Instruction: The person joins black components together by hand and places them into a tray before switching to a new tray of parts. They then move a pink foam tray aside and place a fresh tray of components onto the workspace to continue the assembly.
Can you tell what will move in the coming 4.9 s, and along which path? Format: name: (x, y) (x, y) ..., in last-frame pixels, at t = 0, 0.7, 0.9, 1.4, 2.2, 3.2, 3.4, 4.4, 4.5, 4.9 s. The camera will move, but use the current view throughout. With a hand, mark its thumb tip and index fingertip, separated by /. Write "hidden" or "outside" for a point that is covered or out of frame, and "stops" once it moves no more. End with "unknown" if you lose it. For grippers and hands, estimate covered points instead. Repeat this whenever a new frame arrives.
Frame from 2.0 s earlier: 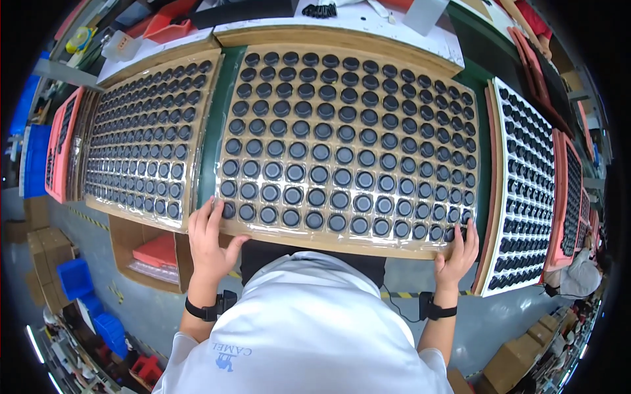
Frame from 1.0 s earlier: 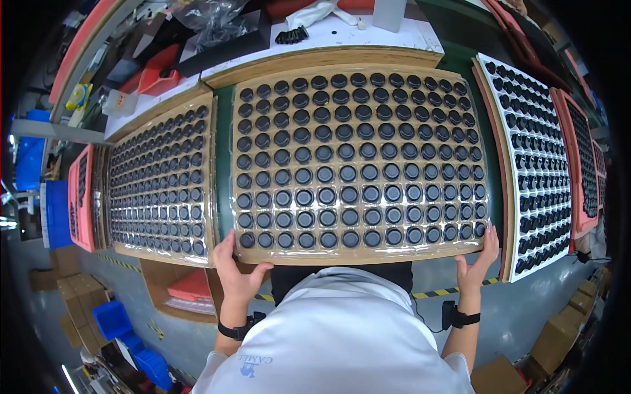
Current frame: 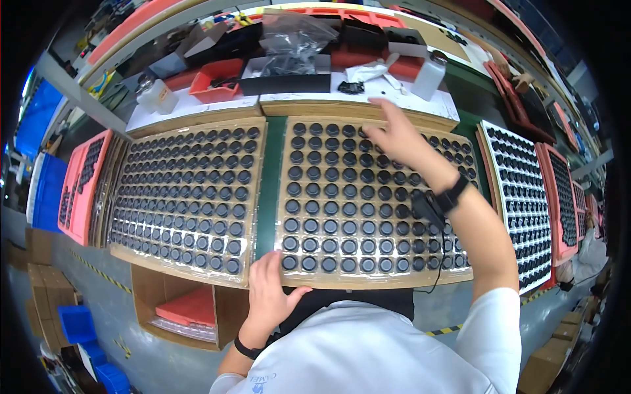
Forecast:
stack of black oval plates: (351, 88) (362, 97) (387, 210) (428, 265) (394, 315) (357, 300) (340, 263) (319, 236) stops
black oval plate with logo: hidden hidden hidden hidden hidden hidden (343, 268) (296, 139) (296, 140) (293, 144)
left hand: (307, 289)/(277, 252) (278, 288)/(267, 256) (342, 274)/(339, 242) (446, 279)/(458, 260) (415, 347)/(419, 332) (355, 327)/(357, 315) (344, 289)/(345, 277) (316, 217)/(306, 219) stops
right hand: (369, 130)/(373, 102) (356, 109)/(359, 101) (396, 218)/(387, 199) (460, 280)/(462, 252) (421, 341)/(430, 336) (353, 326)/(345, 318) (342, 280)/(332, 259) (299, 142)/(293, 133) (299, 143)/(293, 134) (297, 147)/(291, 138)

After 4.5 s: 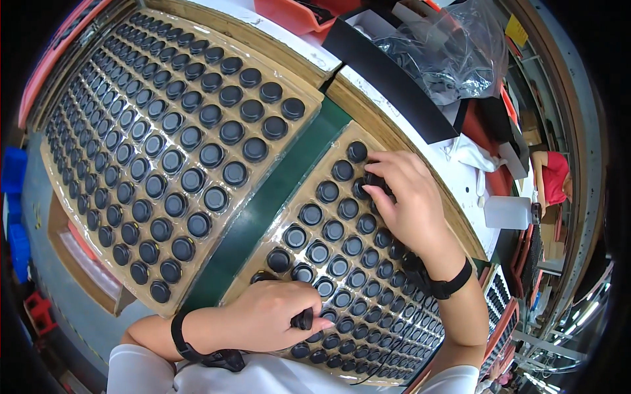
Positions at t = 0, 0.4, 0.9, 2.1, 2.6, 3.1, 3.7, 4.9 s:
stack of black oval plates: (303, 319) (303, 322) (301, 323) (312, 342) (424, 391) (423, 359) (438, 359) (428, 371)
round black knob: (357, 152) (357, 152) (357, 154) (430, 335) (416, 347) (415, 342) (426, 344) (434, 356)
black oval plate with logo: (375, 180) (365, 180) (364, 183) hidden hidden (445, 351) (462, 357) (458, 363)
left hand: (325, 327)/(308, 317) (323, 329)/(307, 318) (324, 330)/(304, 318) (338, 349)/(328, 342) (432, 388)/(463, 370) (431, 364)/(455, 342) (447, 369)/(457, 338) (441, 372)/(448, 347)
right hand: (374, 187)/(378, 169) (367, 189)/(370, 171) (367, 188)/(369, 170) (440, 361)/(434, 337) (438, 370)/(451, 354) (441, 357)/(452, 340) (469, 361)/(466, 341) (455, 363)/(464, 346)

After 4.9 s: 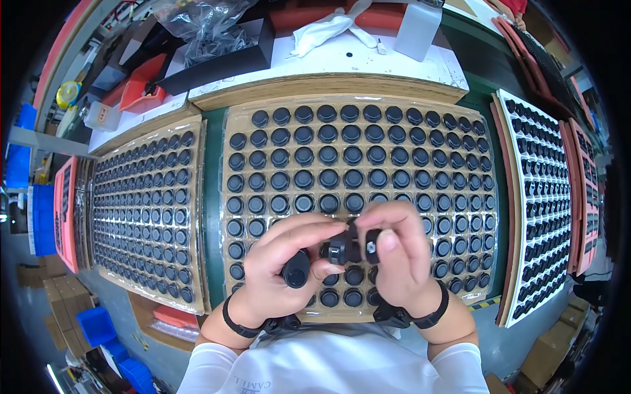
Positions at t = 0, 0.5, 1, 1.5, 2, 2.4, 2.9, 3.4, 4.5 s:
stack of black oval plates: (297, 269) (297, 270) (285, 261) (282, 251) (243, 249) (238, 259) (243, 249) (234, 222) (225, 235)
round black knob: (340, 249) (338, 249) (333, 249) (330, 238) (349, 204) (244, 127) (234, 125) stops
round black knob: (259, 118) (259, 118) (259, 118) (259, 118) (259, 118) (259, 118) (259, 118) (259, 118) (314, 195)
black oval plate with logo: (373, 246) (374, 244) (381, 244) (338, 238) (324, 213) (220, 132) hidden hidden hidden
left hand: (348, 268)/(335, 229) (349, 267)/(337, 228) (339, 271)/(333, 228) (330, 259)/(322, 216) (273, 247)/(273, 232) (256, 255)/(251, 251) (262, 247)/(258, 242) (260, 223)/(275, 203) (256, 223)/(233, 190)
right hand: (364, 247)/(357, 217) (370, 244)/(364, 215) (388, 240)/(378, 214) (334, 259)/(339, 222) (315, 236)/(319, 198) (222, 142)/(226, 129) (213, 135)/(214, 120) (230, 218)/(223, 209) (259, 196)/(255, 185)

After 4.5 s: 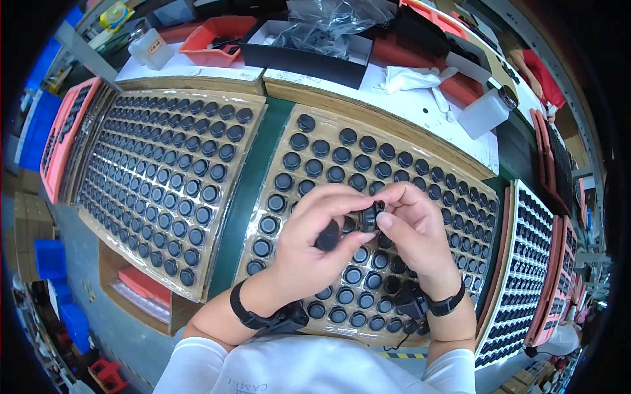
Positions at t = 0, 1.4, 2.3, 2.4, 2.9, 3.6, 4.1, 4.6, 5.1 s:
stack of black oval plates: (327, 236) (335, 245) (324, 213) (326, 217) (328, 208) (326, 211) (321, 211) (338, 217) (346, 230)
round black knob: (370, 219) (358, 232) (350, 156) (336, 139) (328, 130) stops
round black knob: (348, 137) (348, 137) (348, 137) (348, 137) (349, 137) (349, 137) (360, 183) (357, 219) (367, 224)
black oval plate with logo: (380, 212) (387, 224) (354, 148) (338, 133) hidden hidden hidden hidden hidden
black oval plate with logo: hidden hidden hidden hidden hidden hidden hidden (407, 208) (396, 216)
left hand: (362, 235)/(362, 199) (375, 241)/(373, 208) (331, 205)/(340, 186) (318, 199)/(339, 188) (313, 184)/(338, 177) (313, 187)/(331, 179) (343, 208)/(342, 182) (371, 232)/(369, 195) (382, 239)/(377, 203)
right hand: (382, 213)/(376, 201) (383, 230)/(391, 199) (355, 158)/(355, 145) (341, 139)/(343, 131) (327, 130)/(334, 119) (348, 141)/(353, 130) (364, 176)/(361, 169) (423, 199)/(391, 190) (401, 226)/(400, 196)

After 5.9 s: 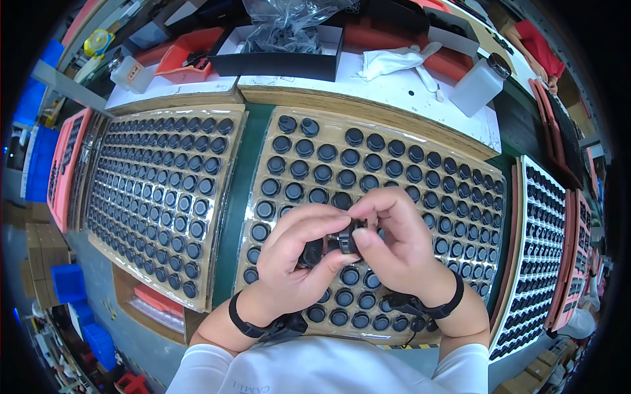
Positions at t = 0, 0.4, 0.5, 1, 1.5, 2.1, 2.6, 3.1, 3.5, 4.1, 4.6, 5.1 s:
stack of black oval plates: (312, 253) (305, 242) (303, 238) (304, 224) (303, 216) (304, 220) (287, 222) (297, 235) (304, 235) (312, 249) (312, 248) (312, 240)
round black knob: (347, 239) (342, 227) (340, 225) (337, 144) (330, 132) stops
round black knob: (354, 137) (354, 137) (354, 137) hidden hidden hidden (340, 169) (332, 217) (334, 220) (345, 235) (345, 234) (341, 223)
black oval plate with logo: (358, 232) (351, 225) (349, 225) (338, 142) hidden hidden hidden hidden hidden hidden hidden hidden
black oval plate with logo: hidden hidden hidden hidden hidden hidden hidden (357, 214) (391, 206) (363, 229) (369, 227) (355, 224)
left hand: (355, 256)/(343, 220) (348, 247)/(335, 211) (344, 247)/(331, 206) (285, 204)/(308, 189) (286, 197)/(304, 183) (289, 200)/(298, 174) (310, 216)/(311, 190) (336, 239)/(328, 196) (348, 243)/(333, 200) (352, 252)/(342, 217) (351, 250)/(341, 216) (348, 244)/(336, 204)
right hand: (363, 232)/(357, 204) (353, 243)/(353, 206) (350, 240)/(348, 208) (335, 152)/(341, 136) (326, 135)/(334, 124) (329, 166)/(327, 160) (343, 173)/(345, 165) (365, 215)/(351, 204) (398, 207)/(381, 186) (367, 228)/(357, 207) (366, 230)/(359, 201) (357, 233)/(359, 211)

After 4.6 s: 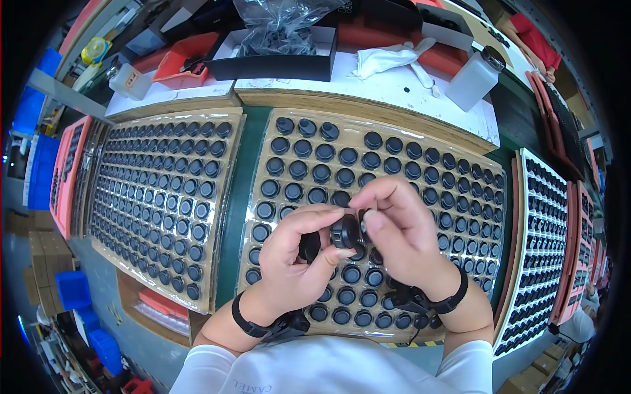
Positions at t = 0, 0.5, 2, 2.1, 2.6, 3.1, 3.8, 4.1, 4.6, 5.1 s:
stack of black oval plates: (309, 246) (309, 239) (331, 220) (336, 220) (317, 238) (353, 217) (397, 189) (400, 193) (405, 201) (407, 203)
round black knob: (344, 232) (340, 222) (353, 136) stops
round black knob: (373, 140) (373, 140) (373, 140) (373, 140) (374, 144) (403, 238) (439, 197) (448, 195) (446, 198) (449, 201)
black oval plate with logo: (364, 225) (351, 222) hidden hidden hidden hidden hidden hidden hidden hidden
black oval plate with logo: hidden hidden hidden hidden hidden hidden (445, 191) (449, 192) (464, 205) (478, 200)
left hand: (348, 247)/(337, 214) (345, 242)/(332, 203) (315, 202)/(330, 186) (322, 205)/(334, 186) (306, 231)/(312, 209) (336, 318)/(348, 324) (423, 197)/(431, 166) (427, 213)/(447, 177) (433, 222)/(444, 181) (435, 223)/(443, 180)
right hand: (361, 227)/(354, 199) (353, 231)/(353, 208) (339, 223)/(331, 208) (345, 219)/(337, 207) (378, 142)/(379, 129) (417, 237)/(406, 216) (444, 198)/(442, 185) (444, 201)/(448, 185) (469, 211)/(458, 190) (488, 204)/(467, 177)

